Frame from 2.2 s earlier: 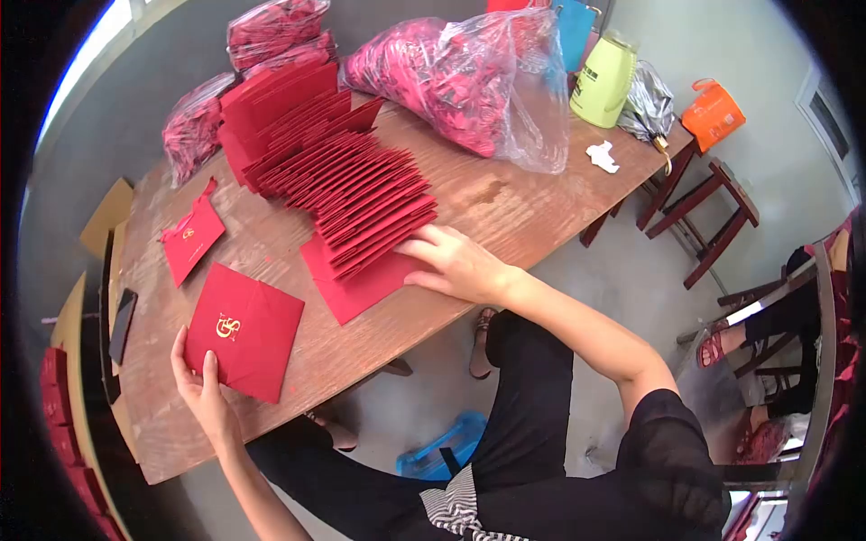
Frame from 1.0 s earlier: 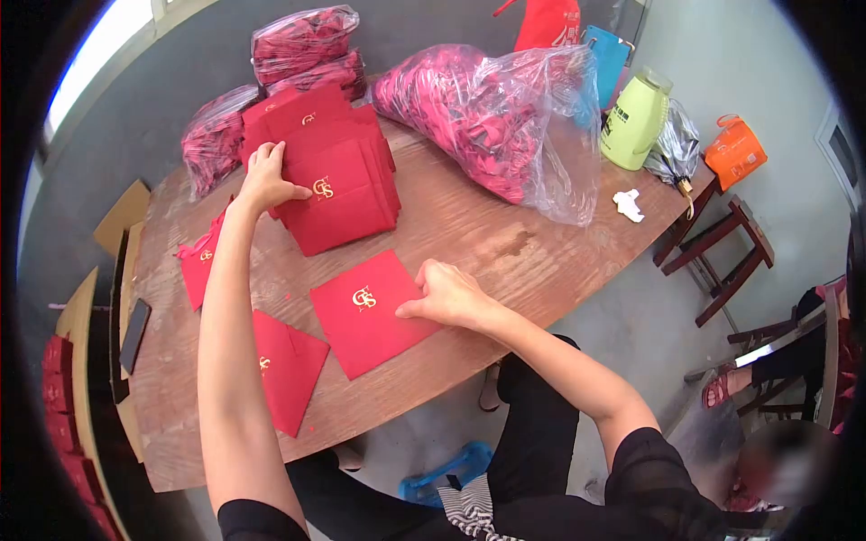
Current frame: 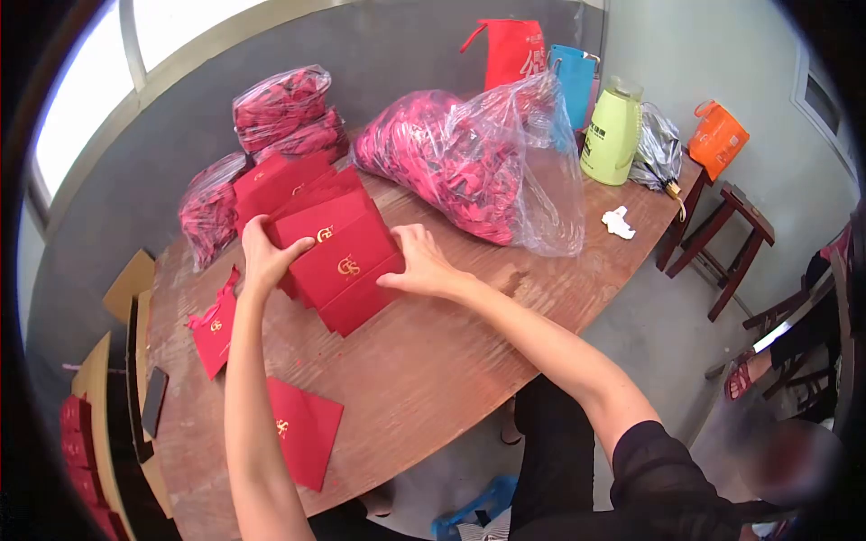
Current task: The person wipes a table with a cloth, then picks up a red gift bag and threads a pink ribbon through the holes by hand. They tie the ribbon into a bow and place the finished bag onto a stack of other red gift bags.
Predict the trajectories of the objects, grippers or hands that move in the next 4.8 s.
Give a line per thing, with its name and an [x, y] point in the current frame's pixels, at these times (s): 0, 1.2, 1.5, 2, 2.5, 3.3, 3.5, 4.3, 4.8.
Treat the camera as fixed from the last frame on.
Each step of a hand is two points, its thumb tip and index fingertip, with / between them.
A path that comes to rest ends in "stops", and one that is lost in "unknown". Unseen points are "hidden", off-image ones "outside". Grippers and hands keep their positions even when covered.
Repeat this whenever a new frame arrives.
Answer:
red gift bag with gold logo: [303, 430] [303, 430] [303, 430] [303, 430] [298, 434] [295, 424] [303, 429] [370, 438] [353, 434]
red gift bag with gold logo: [349, 275] [363, 295] [366, 300] [372, 309] stops
stack of flat red gift bags: [314, 227] [319, 241] [322, 245] [330, 240] stops
left hand: [306, 240]/[259, 215] [267, 245]/[277, 240] [277, 250]/[262, 258] [256, 348]/[247, 331] [261, 433]/[251, 420] [276, 456]/[275, 453] [277, 456]/[276, 453] [321, 446]/[320, 443] [303, 443]/[304, 420]

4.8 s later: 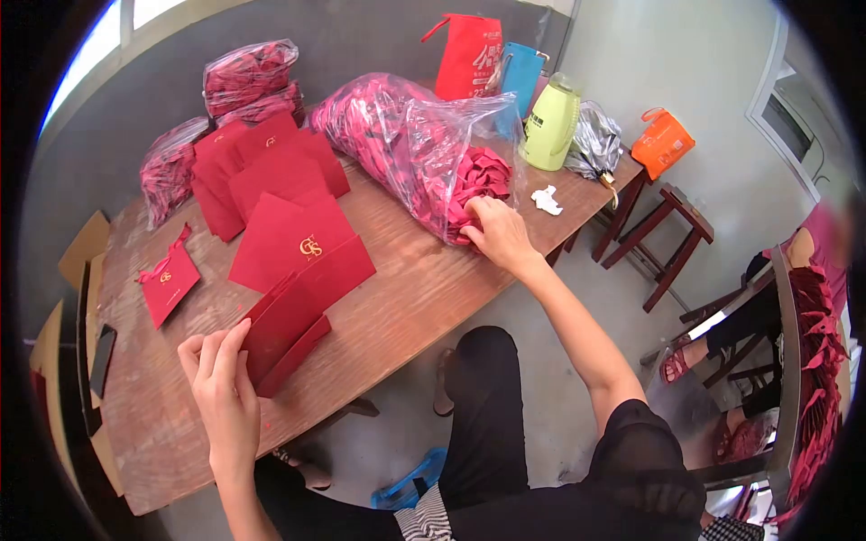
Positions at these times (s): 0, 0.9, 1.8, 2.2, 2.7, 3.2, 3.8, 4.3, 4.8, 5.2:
red gift bag with gold logo: [284, 338] [252, 362] [223, 368] [220, 367] [242, 361] [258, 349] [264, 338] [275, 378] [278, 377] [289, 366]
pink satin ribbon: hidden [455, 193] [263, 359] [249, 357] [270, 363] [293, 384] [297, 359] [298, 385] [305, 378] [259, 343]
left hand: [239, 357]/[242, 330] [233, 358]/[230, 342] [219, 360]/[216, 342] [214, 363]/[213, 337] [235, 369]/[234, 342] [253, 375]/[254, 352] [260, 369]/[258, 344] [257, 368]/[244, 351] [269, 371]/[257, 352] [273, 370]/[262, 360]
right hand: [465, 229]/[470, 208] [459, 174]/[463, 172] [263, 359]/[262, 347] [243, 363]/[247, 360] [251, 366]/[259, 361] [270, 367]/[274, 377] [275, 360]/[282, 350] [263, 346]/[272, 339] [263, 342]/[277, 333] [226, 297]/[238, 292]

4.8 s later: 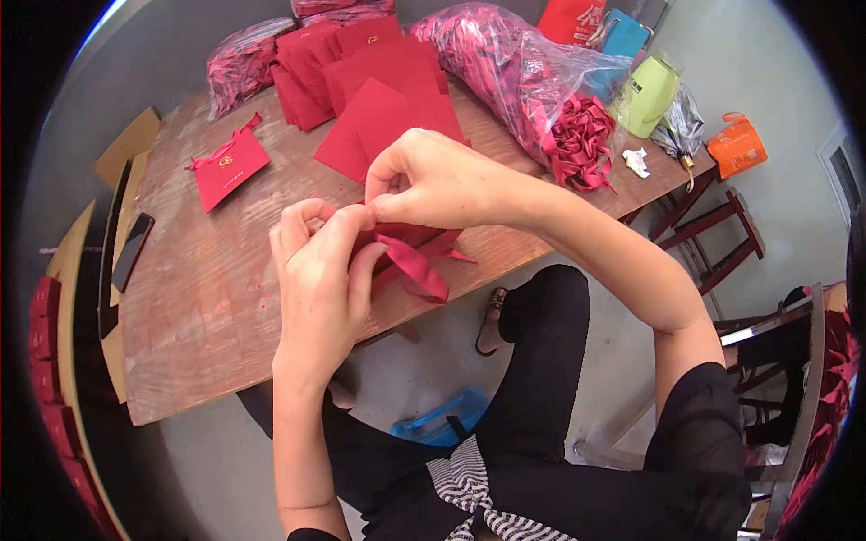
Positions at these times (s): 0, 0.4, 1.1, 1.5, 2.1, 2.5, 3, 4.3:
red gift bag with gold logo: [406, 246] [427, 231] [423, 226] [419, 203] [388, 204] [395, 209] [404, 204] [397, 216]
pink satin ribbon: [413, 264] [371, 211] [346, 183] [389, 245] [393, 239] [428, 239] [475, 232] [396, 249]
left hand: [372, 248]/[369, 219] [379, 246]/[374, 230] [371, 240]/[371, 213] [372, 232]/[381, 210] [328, 211]/[330, 195] [350, 208]/[341, 197] [373, 185]/[377, 174] [378, 185]/[386, 167]
right hand: [374, 212]/[387, 208] [347, 147]/[355, 150] [363, 94]/[367, 94] [403, 262]/[411, 247] [446, 262]/[436, 267] [526, 259]/[520, 250] [570, 219]/[552, 217] [415, 196]/[412, 213]

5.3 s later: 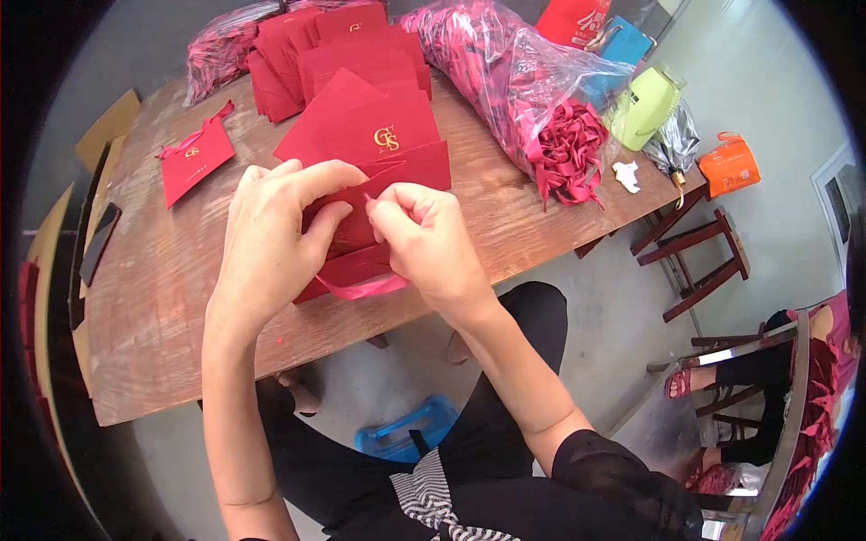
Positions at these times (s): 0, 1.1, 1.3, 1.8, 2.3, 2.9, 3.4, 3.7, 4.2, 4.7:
red gift bag with gold logo: [355, 227] [347, 231] [345, 234] [350, 234] [352, 235] [356, 238] [365, 241] [369, 249] [375, 243] [394, 241]
pink satin ribbon: [363, 287] [356, 282] [358, 285] [366, 274] [365, 282] [368, 292] [376, 280] [404, 262] [401, 265] [388, 162]
left hand: [338, 205]/[349, 185] [337, 206]/[347, 186] [334, 204]/[342, 184] [336, 192]/[338, 174] [332, 202]/[341, 179] [337, 210]/[351, 191] [339, 216]/[354, 172] [342, 221]/[343, 188] [353, 233]/[352, 214] [360, 231]/[365, 222]
right hand: [371, 204]/[377, 232] [366, 212]/[377, 230] [364, 214]/[371, 239] [378, 211]/[379, 242] [375, 205]/[374, 233] [372, 209]/[378, 231] [379, 209]/[395, 184] [367, 196]/[377, 190] [369, 205]/[385, 203] [439, 50]/[410, 57]

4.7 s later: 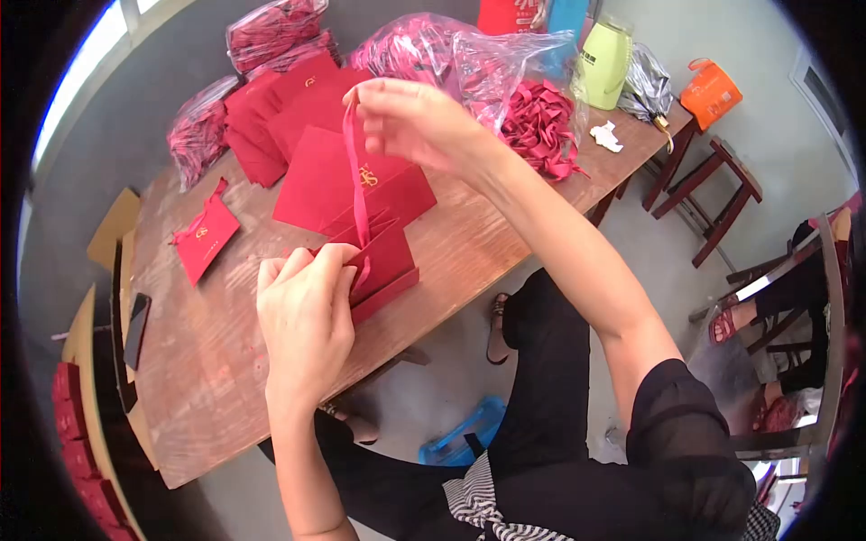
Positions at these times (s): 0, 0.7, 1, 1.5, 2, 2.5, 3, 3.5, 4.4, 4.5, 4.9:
red gift bag with gold logo: [376, 268] [379, 275] [381, 278] [372, 285] [342, 301] [362, 334] [388, 350] [388, 352] [398, 352] [390, 346] [322, 334]
pink satin ribbon: [359, 203] [393, 208] [403, 234] [350, 242] [340, 257] [341, 265] [362, 306] [363, 310] [361, 304] [356, 291] [278, 247]
left hand: [346, 267]/[348, 260] [347, 268]/[353, 257] [344, 268]/[350, 254] [343, 274]/[336, 280] [268, 258]/[286, 281] [275, 250]/[283, 263] [299, 286]/[277, 265] [307, 280]/[282, 259] [421, 392]/[388, 318] [395, 389]/[362, 331] [286, 360]/[294, 331]
right hand: [366, 95]/[347, 109] [383, 238]/[345, 230] [385, 253]/[367, 252] [342, 214]/[334, 212] [344, 208]/[338, 206] [349, 218]/[351, 228] [363, 256]/[374, 271] [362, 266]/[375, 267] [369, 245]/[373, 257] [358, 229]/[351, 252] [332, 275]/[334, 264]

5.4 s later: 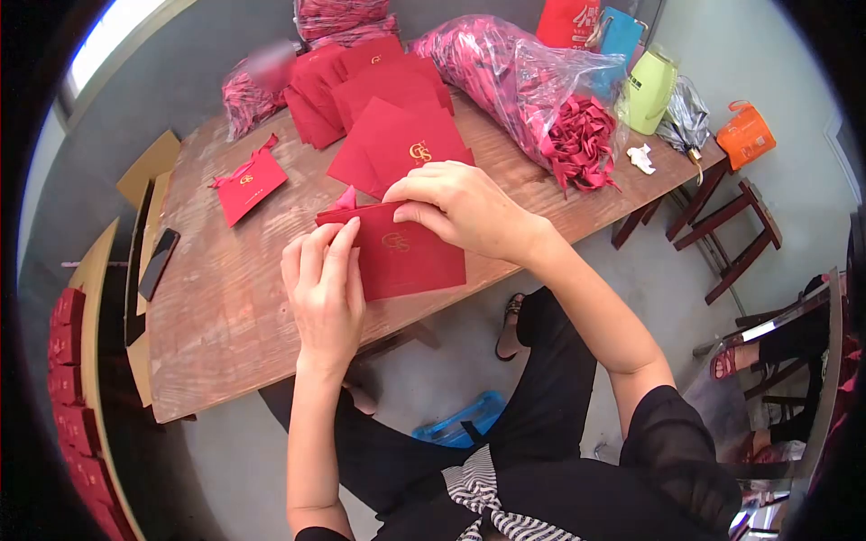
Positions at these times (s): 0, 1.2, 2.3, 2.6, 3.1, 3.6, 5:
red gift bag with gold logo: [399, 250] [413, 241] [379, 246] [379, 251] [379, 260] [376, 229] [386, 235]
pink satin ribbon: [348, 199] [436, 188] [390, 180] [378, 178] [373, 190] [382, 184] [425, 164]
pink satin ribbon: hidden [571, 174] [382, 167] [379, 225] [387, 239] [398, 243] [412, 222]
left hand: [347, 252]/[350, 220] [357, 246]/[353, 242] [335, 231]/[339, 219] [329, 227]/[336, 223] [332, 235]/[343, 229] [348, 244]/[346, 222] [342, 242]/[346, 227]
right hand: [402, 214]/[398, 200] [573, 189]/[564, 181] [377, 162]/[368, 148] [371, 224]/[375, 222] [364, 239]/[377, 234] [373, 238]/[389, 235] [474, 208]/[467, 198]

